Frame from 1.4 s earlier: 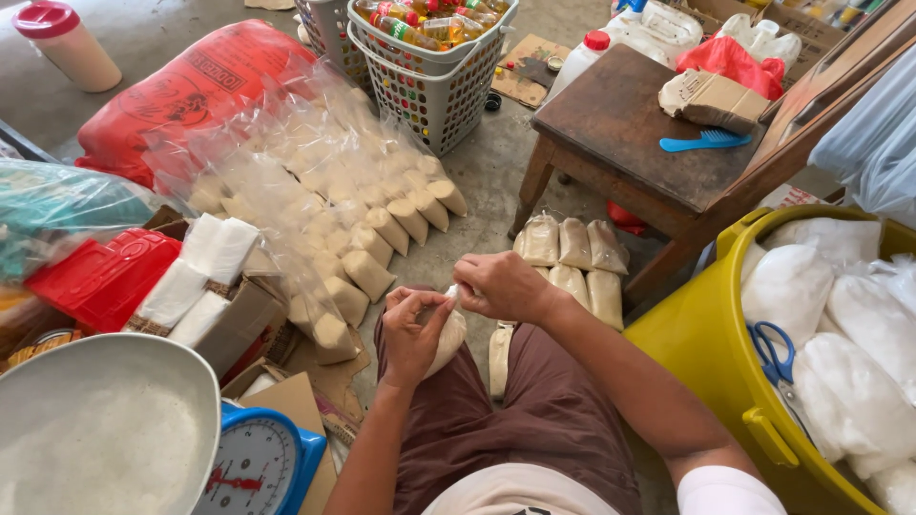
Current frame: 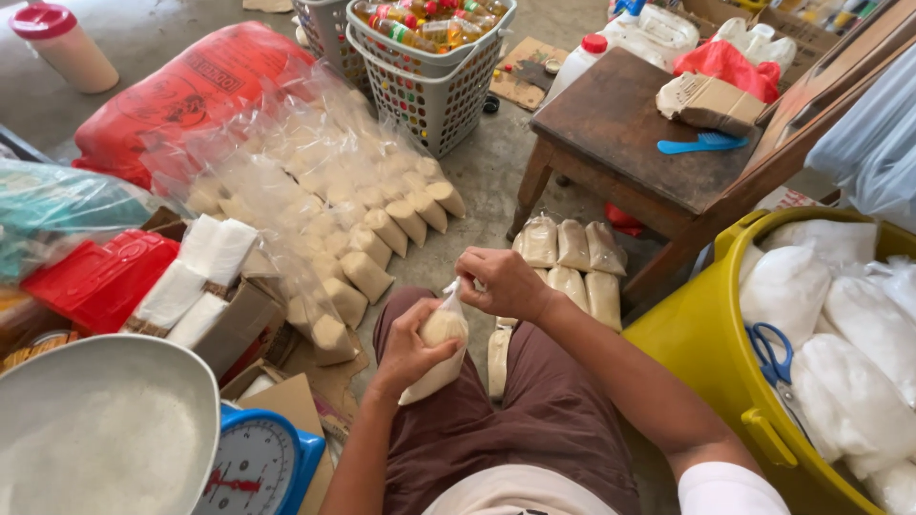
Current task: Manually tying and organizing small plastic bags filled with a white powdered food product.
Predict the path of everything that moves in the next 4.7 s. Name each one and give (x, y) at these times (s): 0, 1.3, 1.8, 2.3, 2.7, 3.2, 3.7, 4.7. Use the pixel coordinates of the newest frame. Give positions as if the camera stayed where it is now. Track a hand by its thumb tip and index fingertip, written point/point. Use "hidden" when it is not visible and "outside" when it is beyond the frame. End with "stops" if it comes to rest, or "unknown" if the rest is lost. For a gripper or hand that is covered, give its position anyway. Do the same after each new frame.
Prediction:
small plastic bag of cream-colored powder: (437, 351) (449, 353) (456, 356) (450, 329) (463, 310) (456, 316) (464, 340) (471, 336)
left hand: (459, 341)/(448, 307) (475, 363)/(454, 325) (483, 378)/(446, 306) (448, 321)/(440, 299) (438, 329)/(438, 294) (438, 320)/(431, 296) (473, 337)/(458, 311) (487, 349)/(460, 301)
right hand: (465, 281)/(466, 276) (466, 307)/(471, 301) (464, 275)/(465, 269) (512, 327)/(475, 300) (496, 331)/(486, 308) (476, 327)/(477, 313) (464, 344)/(461, 310) (478, 305)/(474, 294)

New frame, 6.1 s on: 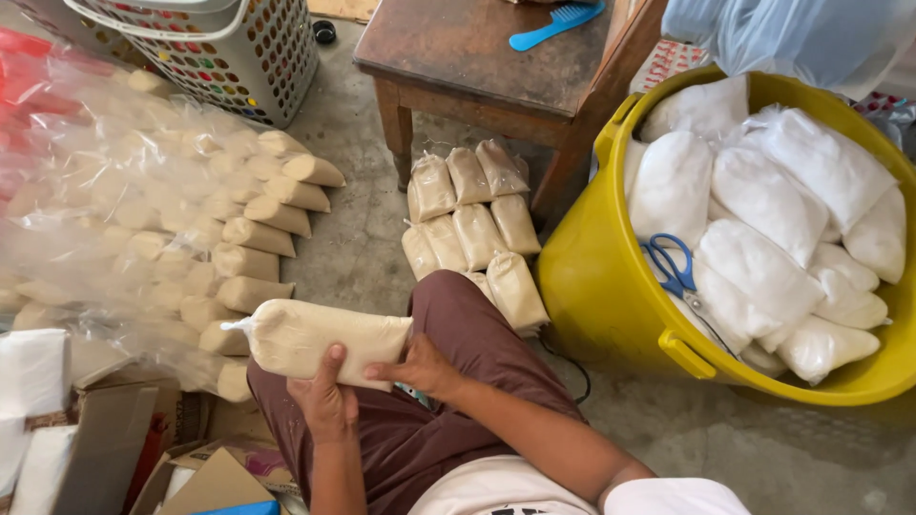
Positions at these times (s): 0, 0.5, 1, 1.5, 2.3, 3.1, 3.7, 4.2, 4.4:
small plastic bag of cream-colored powder: (326, 343) (338, 350) (353, 327) (339, 336) (346, 288) (421, 191) (452, 323) (503, 221) (510, 216)
left hand: (339, 349)/(309, 327) (306, 351)/(308, 331) (375, 338)/(351, 311) (350, 325)/(331, 292) (377, 328)/(340, 281) (386, 260)/(350, 205) (290, 323)/(282, 302) stops
right hand: (370, 375)/(367, 356) (382, 375)/(375, 359) (394, 345)/(395, 335) (385, 345)/(389, 315) (394, 317)/(392, 276) (430, 257)/(435, 220) (458, 338)/(471, 327) (516, 233)/(527, 224) (527, 237)/(533, 216)

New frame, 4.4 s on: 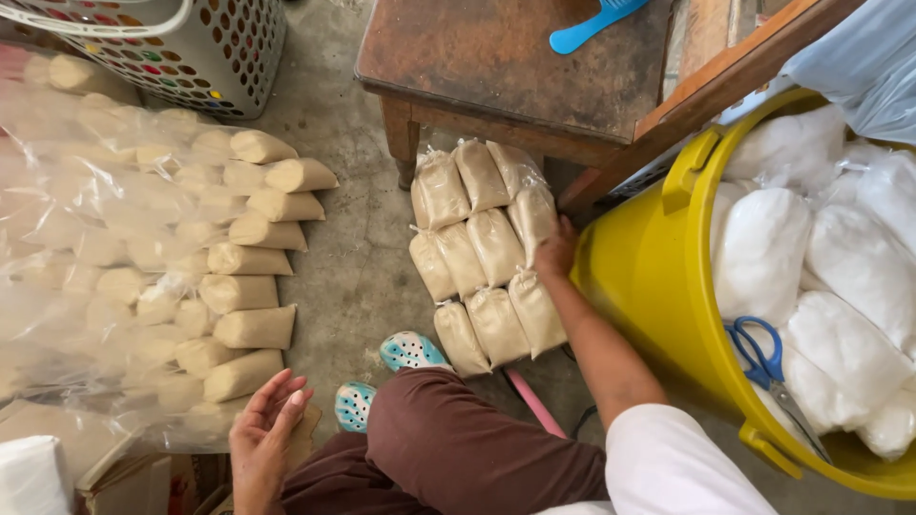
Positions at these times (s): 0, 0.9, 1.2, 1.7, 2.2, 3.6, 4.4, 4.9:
small plastic bag of cream-colored powder: (534, 222) (526, 256) stops
small plastic bag of cream-colored powder: (235, 445) (235, 445) (235, 445) (233, 454) (126, 494) outside outside outside
left hand: (296, 396)/(288, 372) outside (145, 502)/(102, 502) (178, 424)/(184, 417) (48, 429)/(59, 425) outside outside outside
right hand: (548, 238)/(556, 215) outside (366, 437)/(365, 418) (274, 405)/(258, 385) (177, 442)/(133, 392) outside outside outside

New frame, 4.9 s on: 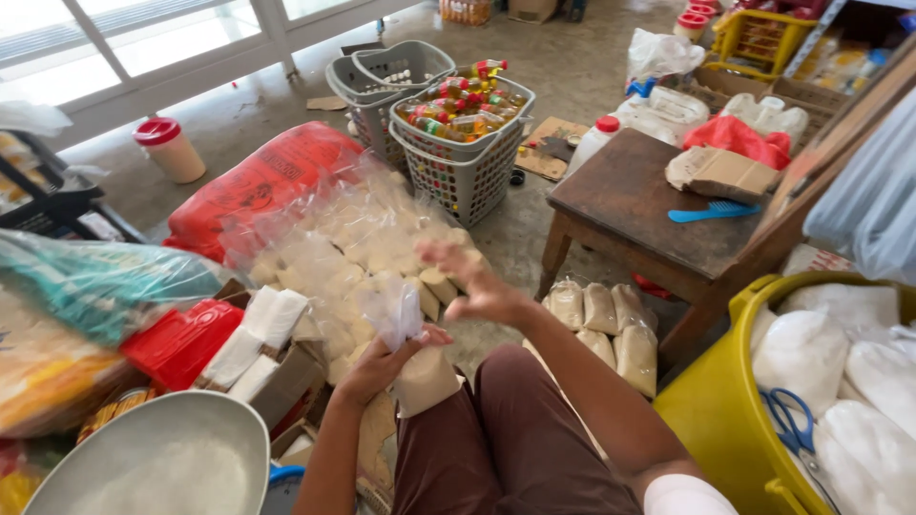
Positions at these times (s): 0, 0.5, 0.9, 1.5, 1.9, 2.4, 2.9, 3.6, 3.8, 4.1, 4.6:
small plastic bag of cream-colored powder: (422, 369) (425, 382) (422, 359) (423, 358) (422, 358) (424, 358) (423, 364) (433, 393) (438, 402) (438, 391) (449, 402)
left hand: (426, 338)/(440, 341) (445, 359)/(451, 353) (432, 315)/(440, 331) (437, 325)/(444, 325) (433, 319)/(445, 333) (441, 331)/(452, 331) (424, 325)/(432, 322) (467, 358)/(469, 369) (471, 364)/(470, 380) (453, 349)/(459, 362) (453, 365)/(455, 379)
right hand: (445, 316)/(411, 254) (400, 321)/(381, 340) (480, 192)/(419, 198) (409, 281)/(398, 294) (465, 303)/(431, 232) (423, 289)/(403, 305) (457, 313)/(424, 304) (469, 340)/(482, 340) (502, 325)/(516, 332) (497, 301)/(485, 300) (464, 362)/(450, 341)

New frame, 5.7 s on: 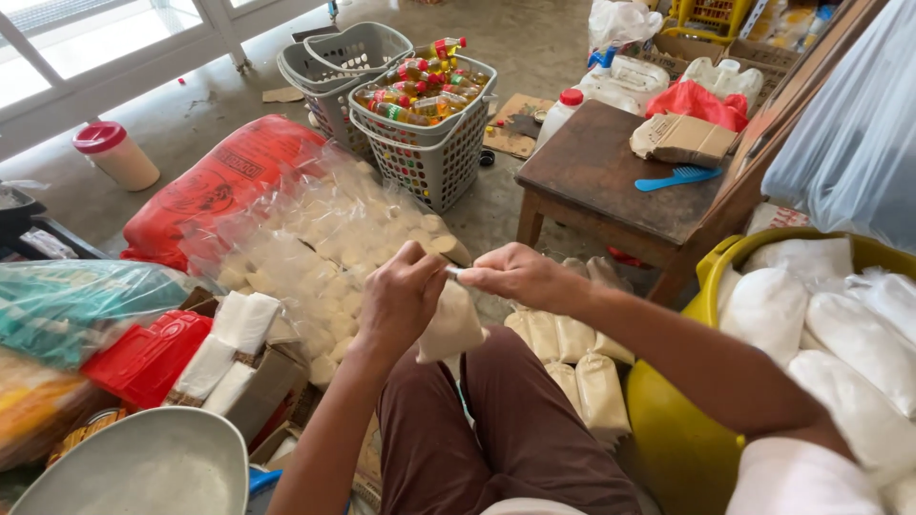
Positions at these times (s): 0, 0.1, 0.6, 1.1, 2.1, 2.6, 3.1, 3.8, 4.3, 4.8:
small plastic bag of cream-colored powder: (451, 323) (464, 295) (590, 354) (421, 340) (456, 379) (463, 383) (461, 380) (467, 381) (466, 388) (470, 381)
left hand: (448, 274)/(442, 271) (464, 253)/(461, 250) (527, 265)/(531, 256) (416, 324)/(413, 313) (453, 338)/(452, 334) (467, 336)/(466, 332) (464, 345)/(461, 338) (458, 351)/(462, 344) (459, 346)/(457, 323) (483, 343)/(476, 327)
right hand: (469, 275)/(491, 297) (494, 267)/(502, 291) (501, 249)/(487, 235) (431, 293)/(430, 317) (478, 347)/(473, 340) (473, 349)/(473, 335) (473, 342)/(478, 341) (468, 350)/(473, 343) (470, 345)/(474, 340) (479, 333)/(486, 329)

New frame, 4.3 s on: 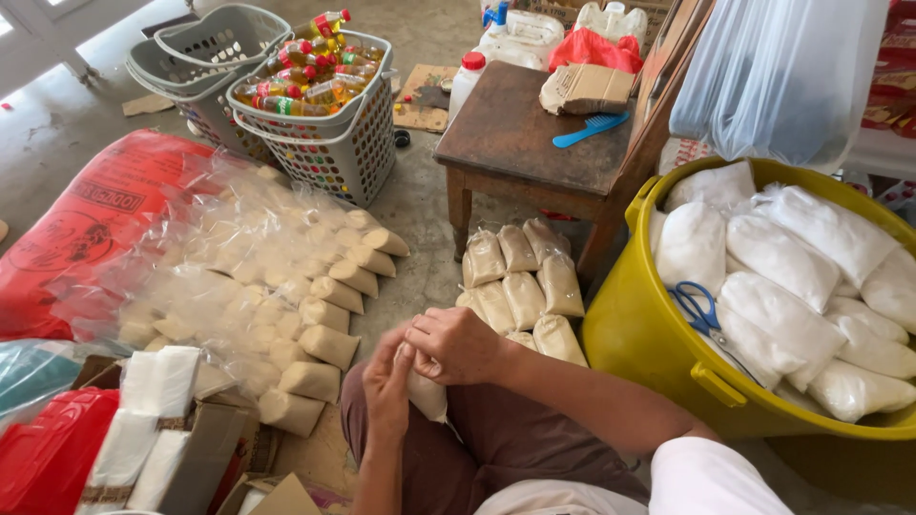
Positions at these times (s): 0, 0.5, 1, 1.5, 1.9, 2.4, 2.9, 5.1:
small plastic bag of cream-colored powder: (426, 391) (429, 383) (430, 381) (429, 384) (429, 379) (430, 377) (431, 369) (342, 287)
left hand: (410, 348)/(402, 326) (433, 340)/(422, 326) (427, 340)/(423, 334) (427, 346)/(420, 340) (423, 341)/(418, 339) (451, 389)/(422, 325) (451, 371)/(417, 321) unknown
right hand: (420, 347)/(423, 341) (427, 332)/(433, 325) (430, 336)/(441, 331) (427, 332)/(441, 326) (433, 331)/(431, 332) (443, 338)/(446, 326) (441, 285)/(449, 280) (364, 299)/(357, 281)

